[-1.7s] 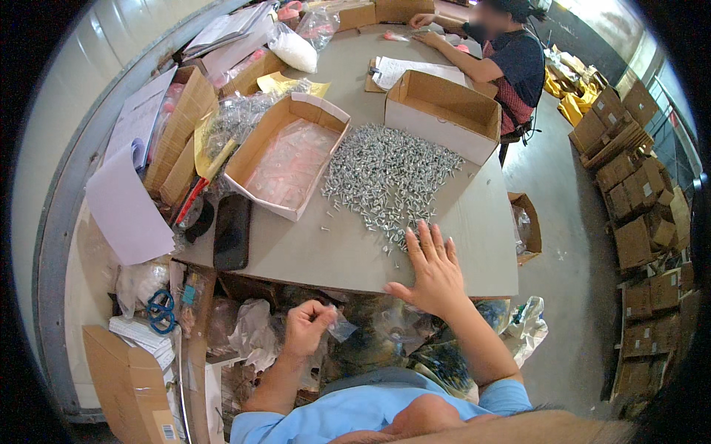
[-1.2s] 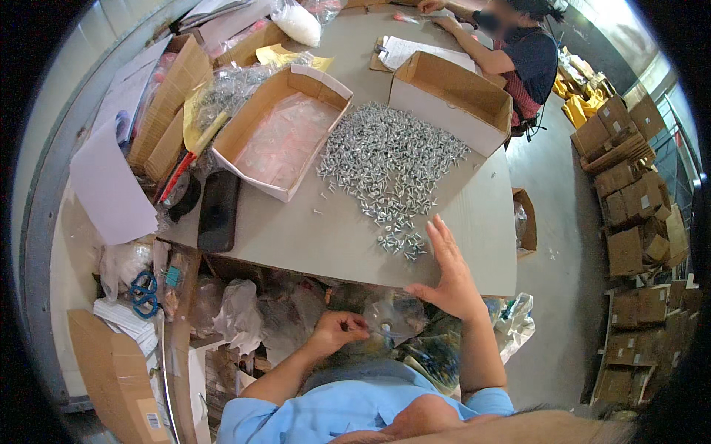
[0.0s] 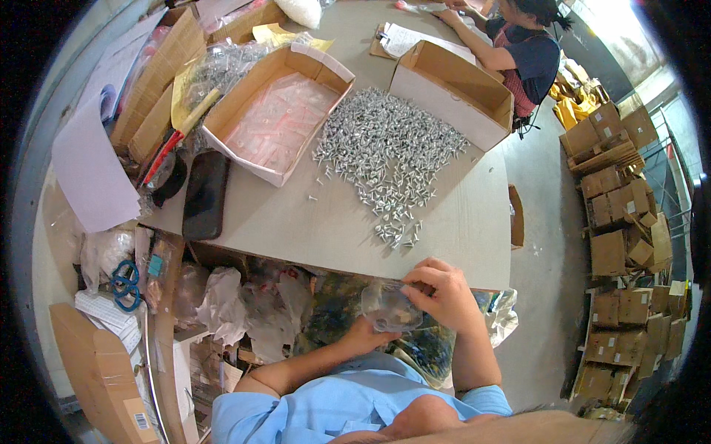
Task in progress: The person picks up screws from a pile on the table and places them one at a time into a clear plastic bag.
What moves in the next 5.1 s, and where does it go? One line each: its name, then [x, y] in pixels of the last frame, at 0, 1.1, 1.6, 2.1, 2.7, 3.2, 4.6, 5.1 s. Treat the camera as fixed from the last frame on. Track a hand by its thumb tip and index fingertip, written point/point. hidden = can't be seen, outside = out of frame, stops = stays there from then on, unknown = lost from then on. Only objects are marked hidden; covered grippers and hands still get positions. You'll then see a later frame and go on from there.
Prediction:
small clear zip bag: [381, 329] [383, 329] [384, 330] [384, 329] [385, 328] [385, 328] [363, 331] [364, 334]
left hand: [399, 335]/[395, 319] [403, 336]/[398, 324] [402, 337]/[398, 322] [402, 336]/[401, 322] [400, 336]/[400, 322] [401, 337]/[400, 322] [360, 332]/[359, 323] [360, 327]/[359, 323]
right hand: [413, 290]/[409, 276] [409, 276]/[410, 265] [396, 245]/[401, 233] [402, 260]/[406, 245] [392, 257]/[397, 249] [390, 235]/[394, 228] [373, 342]/[380, 335] [375, 336]/[378, 329]

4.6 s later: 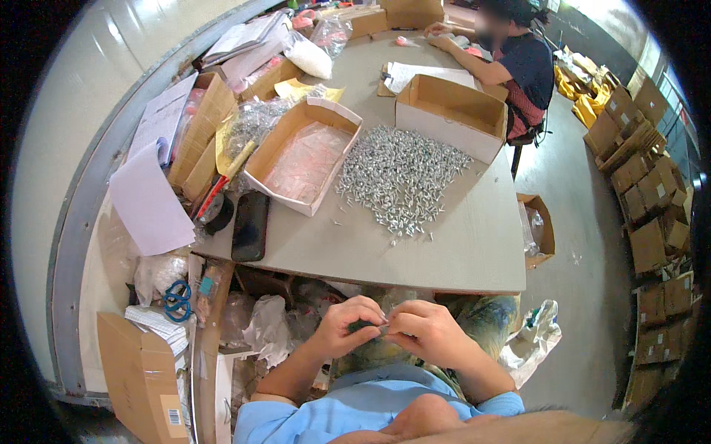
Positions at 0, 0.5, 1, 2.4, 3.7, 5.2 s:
small clear zip bag: [381, 330] [382, 333] [267, 122] hidden hidden hidden
small clear zip bag: hidden hidden hidden [354, 313] [408, 336] [411, 337]
left hand: [380, 332]/[378, 324] [379, 326]/[378, 323] [282, 124]/[276, 122] [359, 311]/[348, 313] [426, 344]/[422, 327] [426, 342]/[422, 333]
right hand: [389, 339]/[394, 331] [393, 335]/[393, 327] [429, 281]/[434, 280] [435, 261]/[417, 236] [427, 291]/[429, 280] [418, 293]/[419, 282]

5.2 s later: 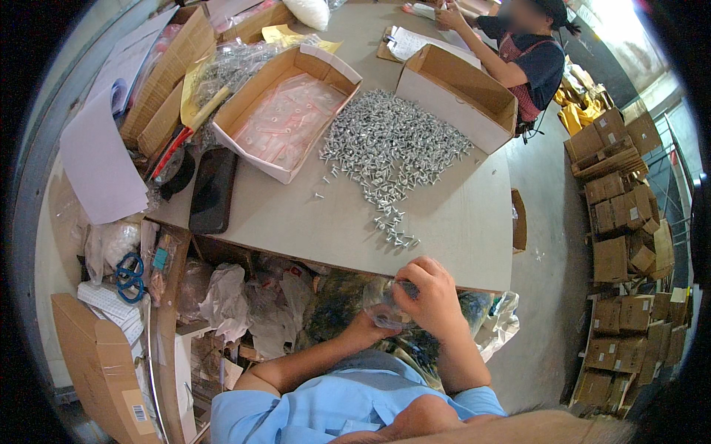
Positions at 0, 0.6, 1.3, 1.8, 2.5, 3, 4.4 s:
small clear zip bag: [383, 323] [383, 324] [385, 324] [385, 323] [380, 320] [358, 316] hidden
left hand: [398, 330]/[395, 319] [401, 333]/[398, 317] [400, 331]/[400, 315] [402, 332]/[403, 317] [399, 326]/[396, 315] [368, 334]/[369, 312] [287, 104]/[276, 94]
right hand: [402, 283]/[405, 272] [412, 253]/[411, 241] [391, 245]/[402, 232] [397, 255]/[402, 241] [400, 286]/[407, 281] [390, 303]/[389, 295] [413, 266]/[420, 265]

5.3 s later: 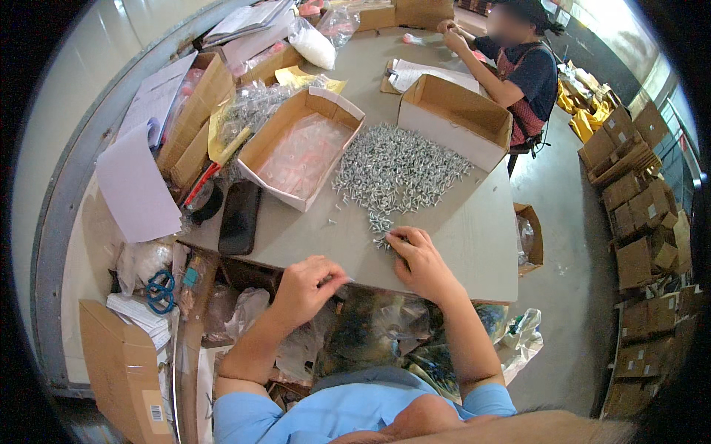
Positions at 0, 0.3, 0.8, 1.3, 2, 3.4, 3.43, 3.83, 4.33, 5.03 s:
small clear zip bag: [340, 289] [356, 322] [361, 326] [389, 338] [396, 337] stops
left hand: [342, 278]/[337, 277] [357, 315]/[357, 310] [365, 325]/[358, 325] [402, 350]/[405, 333] [410, 344]/[410, 331] [414, 345]/[412, 338] [414, 345]/[413, 338] [415, 346]/[418, 332] [414, 345]/[411, 336] [411, 347]/[414, 331]
right hand: [402, 262]/[390, 236] [422, 285]/[419, 259] [423, 272]/[425, 255] [427, 267]/[430, 260] [400, 259]/[405, 244] [376, 250]/[382, 240] [378, 253]/[384, 243] [400, 254]/[400, 246] [393, 236]/[392, 218] [402, 242]/[401, 224]

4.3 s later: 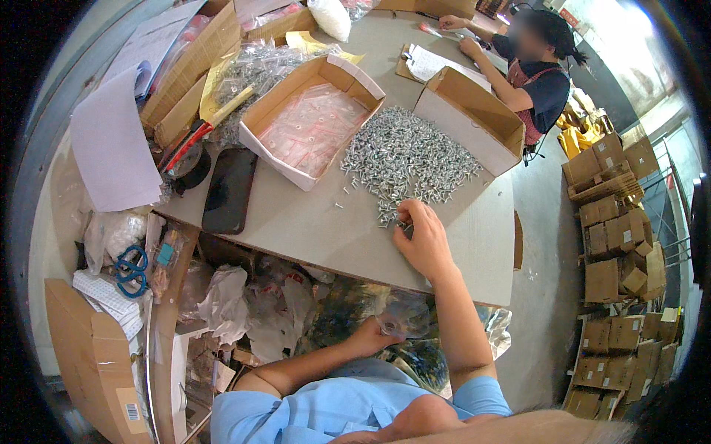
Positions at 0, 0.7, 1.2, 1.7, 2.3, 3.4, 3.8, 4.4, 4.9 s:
small clear zip bag: [390, 329] [387, 328] [384, 328] [372, 329] [374, 329] hidden hidden hidden hidden
small clear zip bag: hidden hidden hidden hidden hidden hidden hidden [310, 100] [351, 275]
left hand: [402, 339]/[399, 330] [399, 341]/[402, 325] [400, 339]/[399, 324] [395, 330]/[391, 316] [377, 345]/[380, 315] [331, 97]/[332, 90] [326, 119]/[326, 116] [313, 93]/[314, 84] [356, 258]/[356, 256]
right hand: [400, 228]/[401, 209] [408, 236]/[410, 217] [410, 266]/[411, 258] [413, 297]/[414, 288] [386, 347]/[389, 339] [421, 202]/[435, 176] [397, 277]/[411, 225] [405, 275]/[425, 229] [419, 277]/[427, 251]

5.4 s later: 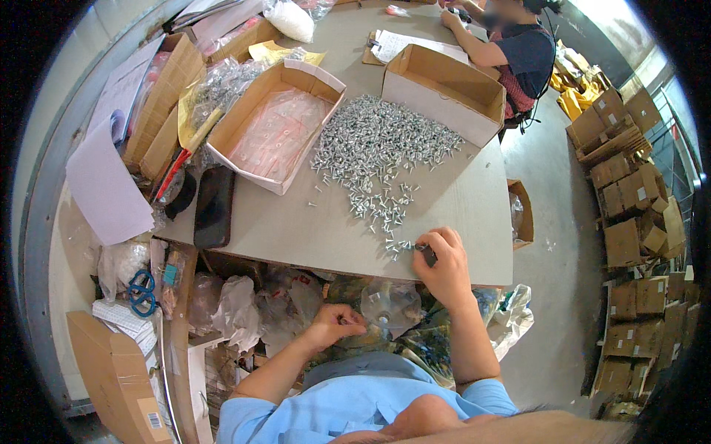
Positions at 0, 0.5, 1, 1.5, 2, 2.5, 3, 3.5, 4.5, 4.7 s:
small clear zip bag: [361, 326] [385, 326] [389, 327] [391, 327] [393, 326] [393, 327] [394, 327] [391, 326] [376, 324] [351, 320]
left hand: [362, 329]/[360, 326] [405, 335]/[402, 320] [405, 338]/[407, 319] [407, 337]/[408, 317] [408, 337]/[408, 318] [408, 338]/[409, 319] [408, 339]/[408, 321] [408, 336]/[408, 320] [393, 327]/[391, 313] [361, 340]/[362, 321]
right hand: [420, 255]/[423, 242] [412, 282]/[410, 267] [408, 269]/[409, 260] [392, 245]/[402, 233] [391, 240]/[401, 223] [385, 241]/[392, 229] [387, 240]/[393, 232] [400, 249]/[403, 237] [397, 287]/[399, 281] [375, 324]/[369, 315]

